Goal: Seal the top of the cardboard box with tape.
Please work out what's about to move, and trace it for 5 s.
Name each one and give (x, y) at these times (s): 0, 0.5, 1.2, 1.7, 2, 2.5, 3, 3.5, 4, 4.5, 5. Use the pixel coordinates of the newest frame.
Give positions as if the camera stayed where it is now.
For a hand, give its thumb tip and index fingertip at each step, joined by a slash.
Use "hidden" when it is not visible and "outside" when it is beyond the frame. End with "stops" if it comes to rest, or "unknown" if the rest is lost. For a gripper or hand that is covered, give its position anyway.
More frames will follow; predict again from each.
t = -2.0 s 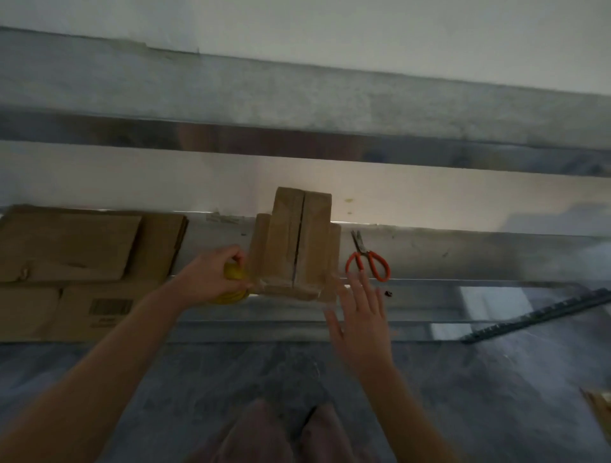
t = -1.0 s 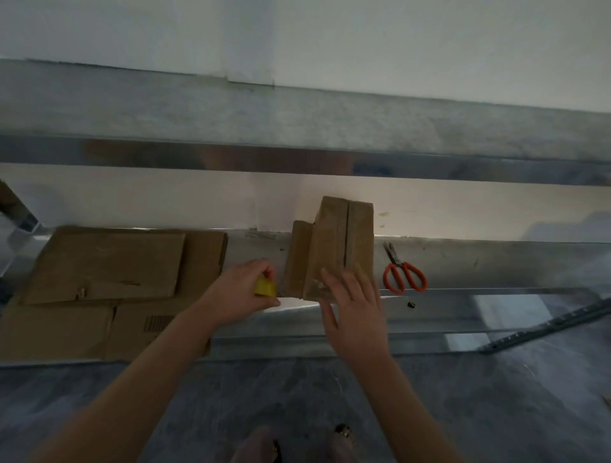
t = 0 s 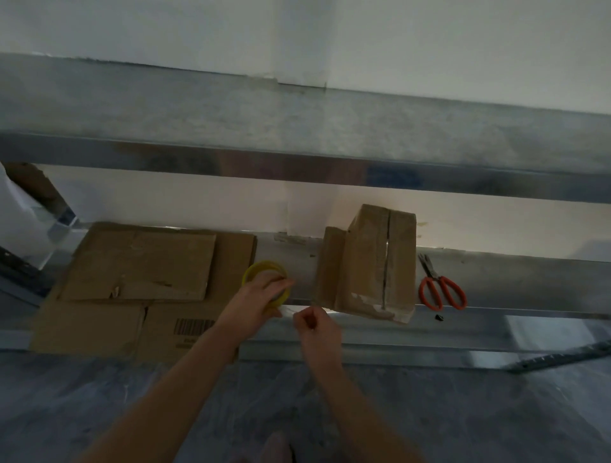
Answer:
brown cardboard box with shipping label: (374, 263) (374, 263) (374, 263) (374, 263) (374, 263) (374, 263) (388, 264) (394, 264) (400, 265) (397, 265) (395, 267)
left hand: (280, 314)/(292, 281) (275, 295)/(283, 272) (282, 302)/(286, 267) (294, 313)/(285, 285) (349, 327)/(342, 287) (373, 331)/(356, 286) (392, 317)/(383, 292) (406, 315)/(393, 284) (391, 326)/(409, 289) (398, 317)/(403, 284) (406, 310)/(390, 261)
right hand: (298, 316)/(297, 322) (298, 294)/(298, 297) (292, 301)/(306, 283) (297, 336)/(301, 297) (376, 328)/(380, 288) (400, 331)/(415, 291) (426, 326)/(440, 292) (419, 317)/(431, 295) (445, 319)/(436, 295) (432, 318)/(438, 292) (440, 307)/(441, 293)

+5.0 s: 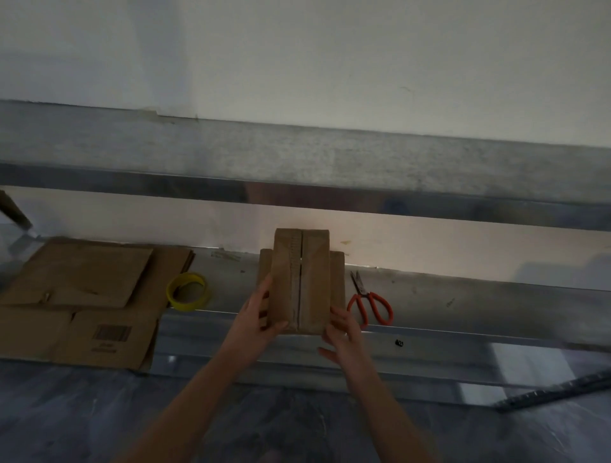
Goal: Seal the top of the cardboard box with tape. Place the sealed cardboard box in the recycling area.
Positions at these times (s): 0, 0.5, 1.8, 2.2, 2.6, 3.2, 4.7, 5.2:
brown cardboard box with shipping label: (301, 282) (298, 287) (300, 274) (305, 287) (305, 284) (316, 276) outside outside
left hand: (289, 322)/(274, 273) (280, 322)/(264, 281) (288, 304)/(275, 283) (276, 322)/(280, 295) (286, 316)/(280, 283) (284, 329)/(283, 307) (601, 388)/(596, 346) outside
right hand: (323, 320)/(327, 307) (313, 326)/(322, 307) (307, 309)/(338, 296) (313, 325)/(334, 317) (306, 331)/(328, 321) (301, 331)/(338, 297) outside outside

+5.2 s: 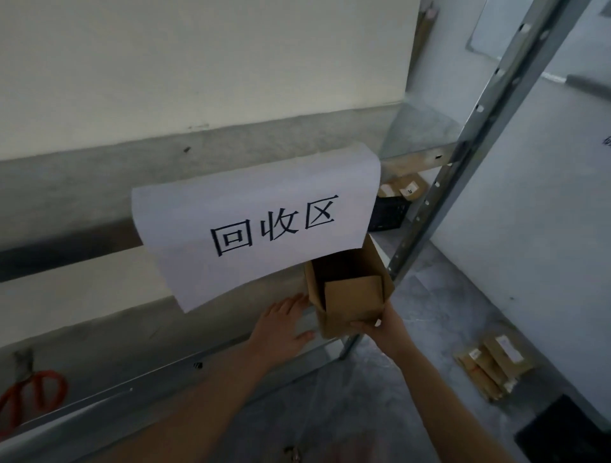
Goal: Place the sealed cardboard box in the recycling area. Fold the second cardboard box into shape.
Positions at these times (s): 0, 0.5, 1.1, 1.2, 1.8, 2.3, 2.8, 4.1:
brown cardboard box with shipping label: (349, 289) (340, 277) (345, 253) stops
left hand: (316, 328)/(307, 292) (338, 305)/(320, 287) (263, 382)/(258, 341) (219, 397)/(210, 355) outside outside outside outside
right hand: (346, 323)/(366, 288) (353, 300)/(367, 269) (317, 362)/(324, 326) (269, 379)/(273, 337) outside outside outside outside

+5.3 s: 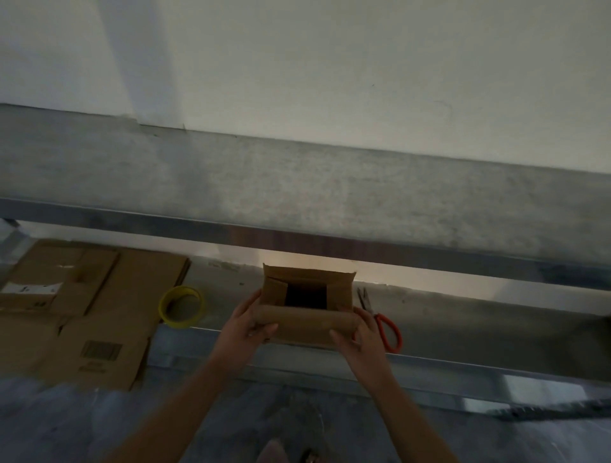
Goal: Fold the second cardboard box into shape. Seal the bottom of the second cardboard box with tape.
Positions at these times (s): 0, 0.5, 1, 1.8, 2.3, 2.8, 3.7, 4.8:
small plain cardboard box: (306, 307) (301, 307) (296, 310) (302, 290) (302, 296) (302, 300) (295, 311) (295, 311)
left hand: (276, 325)/(271, 294) (274, 308)/(269, 266) (271, 322)/(266, 286) (276, 294)/(271, 263) (276, 300)/(268, 269) (278, 296)/(270, 270) (263, 310)/(260, 273) (169, 318)/(178, 310)
right hand: (328, 333)/(338, 310) (325, 316)/(343, 272) (322, 318)/(334, 283) (329, 296)/(341, 266) (330, 300)/(341, 273) (330, 297)/(342, 272) (299, 314)/(303, 282) (210, 320)/(211, 320)

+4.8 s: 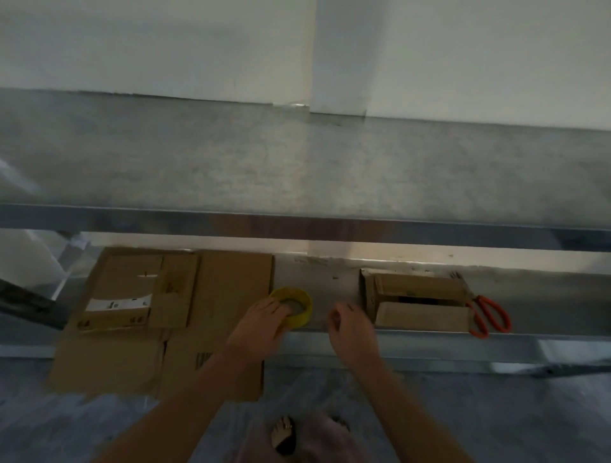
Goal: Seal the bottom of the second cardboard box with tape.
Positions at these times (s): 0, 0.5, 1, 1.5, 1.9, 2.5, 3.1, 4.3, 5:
yellow tape roll: (290, 307) (351, 317) (432, 322) (427, 303) (418, 298) (402, 296) (400, 284) (395, 278) (387, 278)
small plain cardboard box: (418, 302) (418, 302) (418, 302) (418, 302) (418, 302) (418, 302) (418, 302) (414, 289) (398, 284)
left hand: (287, 323)/(290, 313) (361, 327)/(359, 298) (447, 330)/(440, 306) (440, 316)/(436, 289) (431, 308)/(427, 283) (418, 312)/(410, 287) (416, 296)/(409, 277) (411, 292)/(405, 273) (395, 290)/(397, 267)
right hand: (328, 320)/(331, 320) (394, 313)/(399, 319) (486, 305)/(498, 314) (482, 299)/(494, 306) (495, 292)/(506, 298) (486, 309)/(494, 314) (461, 308)/(468, 311) (437, 322)/(459, 284) (419, 312)/(431, 256)

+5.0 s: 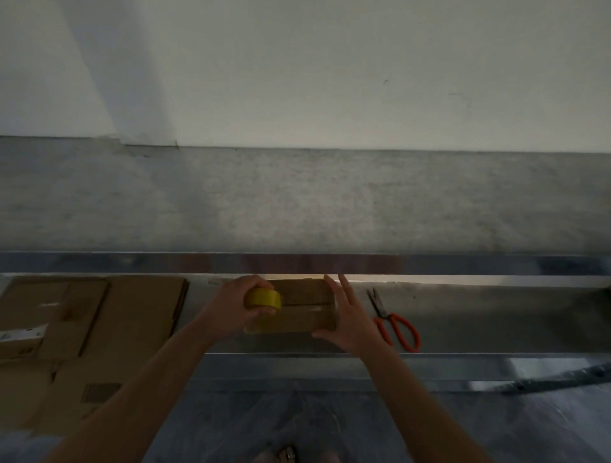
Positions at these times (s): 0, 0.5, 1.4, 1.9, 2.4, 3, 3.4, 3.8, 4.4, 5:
yellow tape roll: (263, 301) (262, 323) (238, 335) (221, 333) (220, 331) (216, 339) (215, 350) (217, 350) (222, 349) (221, 346)
small plain cardboard box: (294, 305) (301, 328) (303, 334) stops
red-handled scissors: (390, 324) (390, 324) (390, 324) (390, 324) (390, 324) (390, 324) (390, 324) (390, 324) (386, 324) (399, 342)
left hand: (274, 313)/(273, 289) (274, 324)/(275, 297) (252, 331)/(252, 315) (231, 338)/(231, 323) (239, 333)/(232, 322) (236, 333)/(236, 312) (240, 334)/(236, 314) (233, 346)/(233, 328) (240, 343)/(238, 328) (238, 345)/(235, 328)
right hand: (311, 334)/(326, 276) (321, 359)/(325, 297) (324, 354)/(337, 312) (322, 351)/(334, 310) (326, 349)/(334, 311) (325, 348)/(335, 310) (324, 348)/(335, 310) (323, 348)/(335, 308) (375, 337)/(380, 316) (393, 345)/(402, 347)

